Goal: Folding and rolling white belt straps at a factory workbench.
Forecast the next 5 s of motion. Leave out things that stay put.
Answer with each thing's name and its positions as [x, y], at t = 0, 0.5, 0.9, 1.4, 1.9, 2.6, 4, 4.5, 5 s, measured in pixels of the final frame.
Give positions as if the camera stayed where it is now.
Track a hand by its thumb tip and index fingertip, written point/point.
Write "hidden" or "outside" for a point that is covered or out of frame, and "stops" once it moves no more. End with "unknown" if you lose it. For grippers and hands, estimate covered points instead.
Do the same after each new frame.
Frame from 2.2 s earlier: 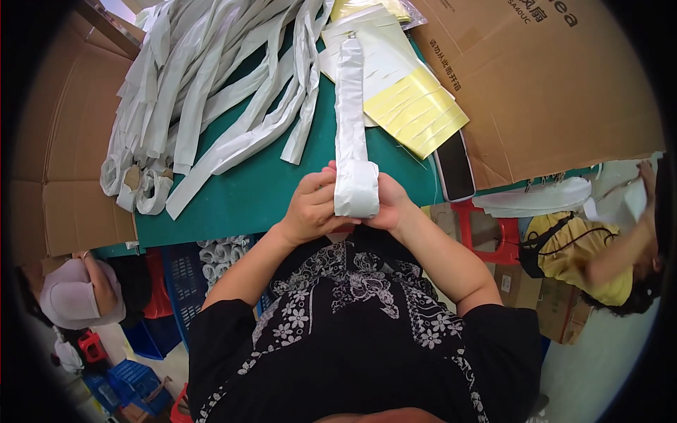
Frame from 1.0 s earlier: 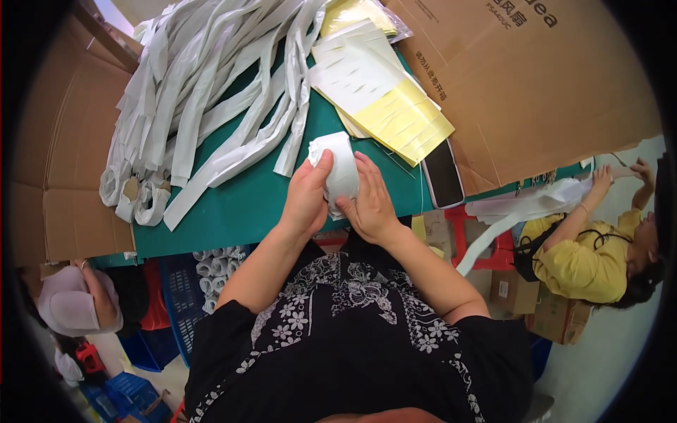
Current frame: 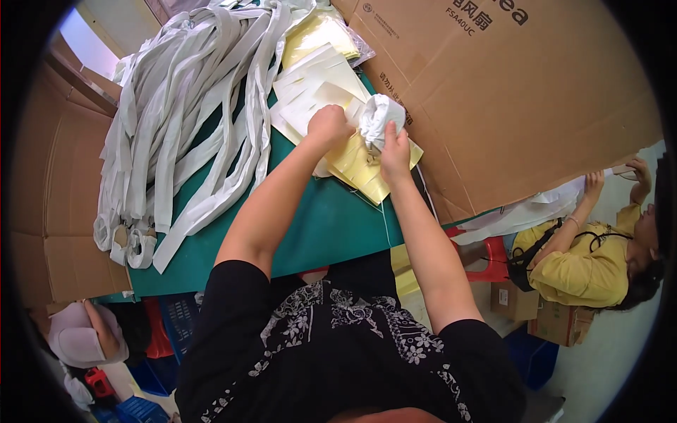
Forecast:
white belt strap: [381, 122] [380, 121] [360, 123] [300, 183] [280, 196] [251, 217] [286, 249] [291, 273] [273, 264]
white sticker strip: [332, 95] [328, 117] [195, 143] [293, 185] [271, 204] [265, 211] [297, 231] [298, 258] hidden
yellow and white sticker sheet: [351, 146] [346, 142] [334, 136] stops
left hand: [351, 131]/[339, 125] [340, 116]/[334, 118] [188, 95]/[196, 85] [308, 182]/[298, 196] [286, 197]/[276, 196] [261, 255]/[288, 190] [290, 247]/[292, 237] [286, 267]/[296, 260] [275, 268]/[279, 256]
right hand: [392, 121]/[382, 120] [395, 125]/[381, 120] [373, 121]/[366, 119] [325, 159]/[326, 162] [307, 193]/[300, 187] [275, 248]/[273, 191] [301, 244]/[302, 231] [305, 262]/[304, 258] [293, 232]/[294, 245]

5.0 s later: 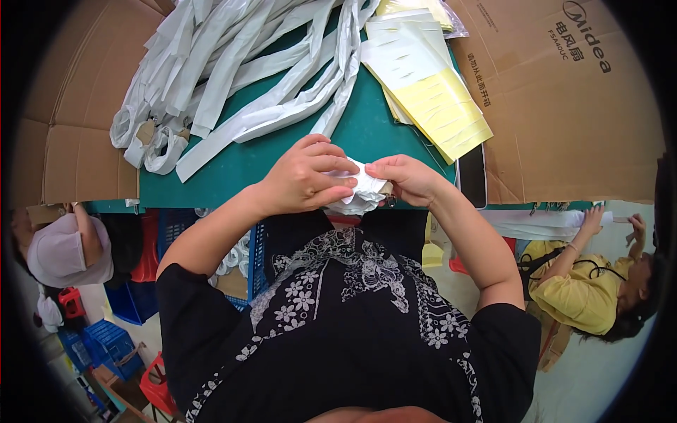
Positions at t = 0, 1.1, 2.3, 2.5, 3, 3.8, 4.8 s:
white belt strap: [358, 187] [124, 105] stops
white belt strap: [350, 79] [353, 66] [352, 80] [350, 88] [354, 95] [345, 143] [363, 142]
left hand: [346, 195]/[355, 183] [190, 101]/[181, 85] [343, 164]/[351, 168] [347, 176]/[353, 182] [317, 177]/[324, 160] [347, 148]/[358, 156] [350, 183]/[354, 158]
right hand: [369, 164]/[361, 179] [350, 97]/[360, 109] [356, 98]/[349, 101] [353, 92]/[346, 99] [354, 93]/[346, 95] [359, 149]/[349, 142] [361, 158]/[344, 159]

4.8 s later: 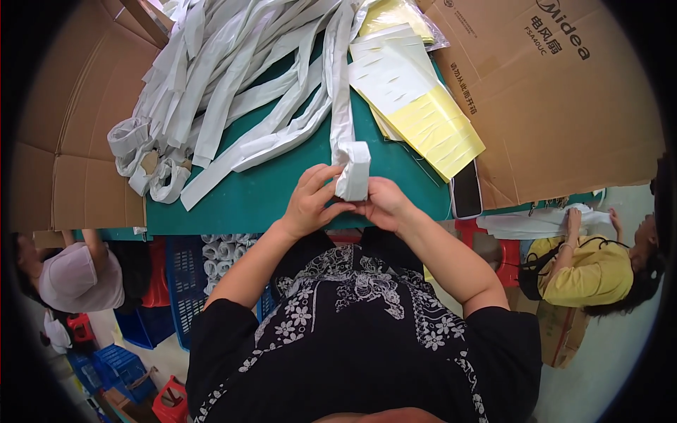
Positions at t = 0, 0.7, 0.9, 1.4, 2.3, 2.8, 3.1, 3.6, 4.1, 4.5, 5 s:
white belt strap: [351, 164] [350, 178] [358, 169] [353, 179] [378, 162] [448, 89] [440, 93] [433, 95] [383, 120] [362, 135] [354, 147]
white sticker strip: hidden hidden hidden hidden hidden hidden [397, 99] [345, 69] [388, 126] [358, 152] [333, 170]
yellow and white sticker sheet: [419, 108] [419, 108] [419, 108] [419, 108] [419, 108] [413, 118] [417, 126] [417, 110] stops
left hand: [345, 203]/[346, 180] [348, 165]/[356, 182] [344, 194]/[348, 177] [352, 218]/[349, 208] [379, 162]/[384, 149] [410, 108]/[400, 101] [412, 102]/[405, 101] [336, 72]/[338, 71] [371, 137]/[372, 138] [364, 151]/[348, 164] [349, 169]/[344, 173]
right hand: [354, 178]/[338, 180] [354, 187]/[344, 181] [356, 182]/[345, 182] [360, 176]/[349, 150] [381, 187]/[391, 162] [464, 99]/[451, 88] [457, 103]/[445, 93] [442, 97]/[432, 92] [396, 122]/[390, 119] [381, 150]/[378, 131] [372, 155]/[368, 144]

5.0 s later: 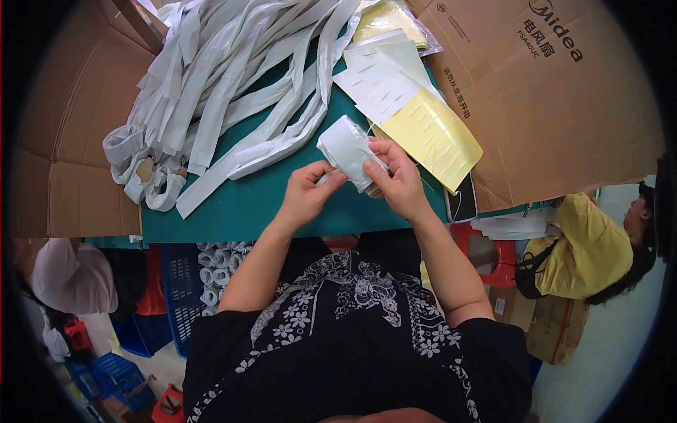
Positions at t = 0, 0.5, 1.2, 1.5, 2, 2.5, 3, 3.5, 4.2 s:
white belt strap: [351, 153] [334, 164] [344, 157] [353, 165] [361, 214] [344, 210] [266, 197] [113, 126] [122, 113]
white sticker strip: [330, 176] [347, 173] [350, 162] [351, 158] [347, 219] hidden hidden hidden hidden
left hand: [346, 175]/[341, 179] [345, 202]/[344, 171] [331, 183]/[322, 169] [348, 189]/[348, 173] [339, 214]/[353, 203] [330, 218]/[337, 203] [252, 190]/[252, 161] [144, 118]/[135, 106] [309, 179]/[307, 183]
right hand: [369, 161]/[365, 149] [353, 195]/[345, 177] [356, 190]/[352, 160] [361, 193]/[369, 136] [360, 193]/[348, 172] [351, 186]/[342, 183] [305, 183]/[296, 182] [338, 138]/[342, 144] [321, 114]/[320, 125]

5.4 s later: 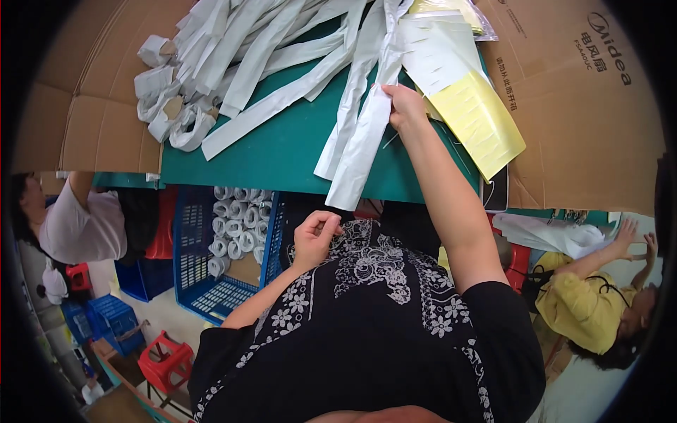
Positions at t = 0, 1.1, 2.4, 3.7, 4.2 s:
white belt strap: [379, 106] [373, 104] [368, 119] [399, 35] [403, 82]
left hand: [335, 218]/[338, 216] [337, 192]/[336, 185] [338, 197]/[369, 195] [348, 143]/[359, 133] [382, 172]/[380, 158]
right hand: [382, 85]/[377, 81] [378, 87]/[378, 82] [368, 95]/[359, 94] outside [403, 98]/[393, 93]

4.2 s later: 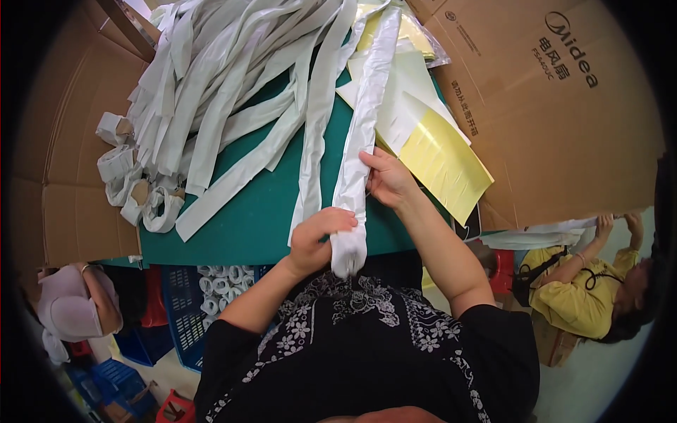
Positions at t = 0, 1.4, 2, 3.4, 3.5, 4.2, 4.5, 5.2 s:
white belt strap: [360, 148] [374, 178] [369, 147] [369, 163] [370, 164] [466, 148] [448, 128] [441, 124]
left hand: [352, 238]/[348, 227] [369, 217]/[374, 207] [369, 182]/[371, 167] [375, 160]/[376, 147] [376, 159]/[377, 146] [371, 124]/[374, 140] [415, 143]/[404, 138] [400, 105]/[399, 108]
right hand: [362, 152]/[351, 147] [387, 175]/[372, 157] [374, 156]/[359, 158] [392, 134]/[397, 112] [392, 142]/[396, 122] [462, 166]/[452, 150] [454, 131]/[448, 117] [440, 132]/[435, 125]

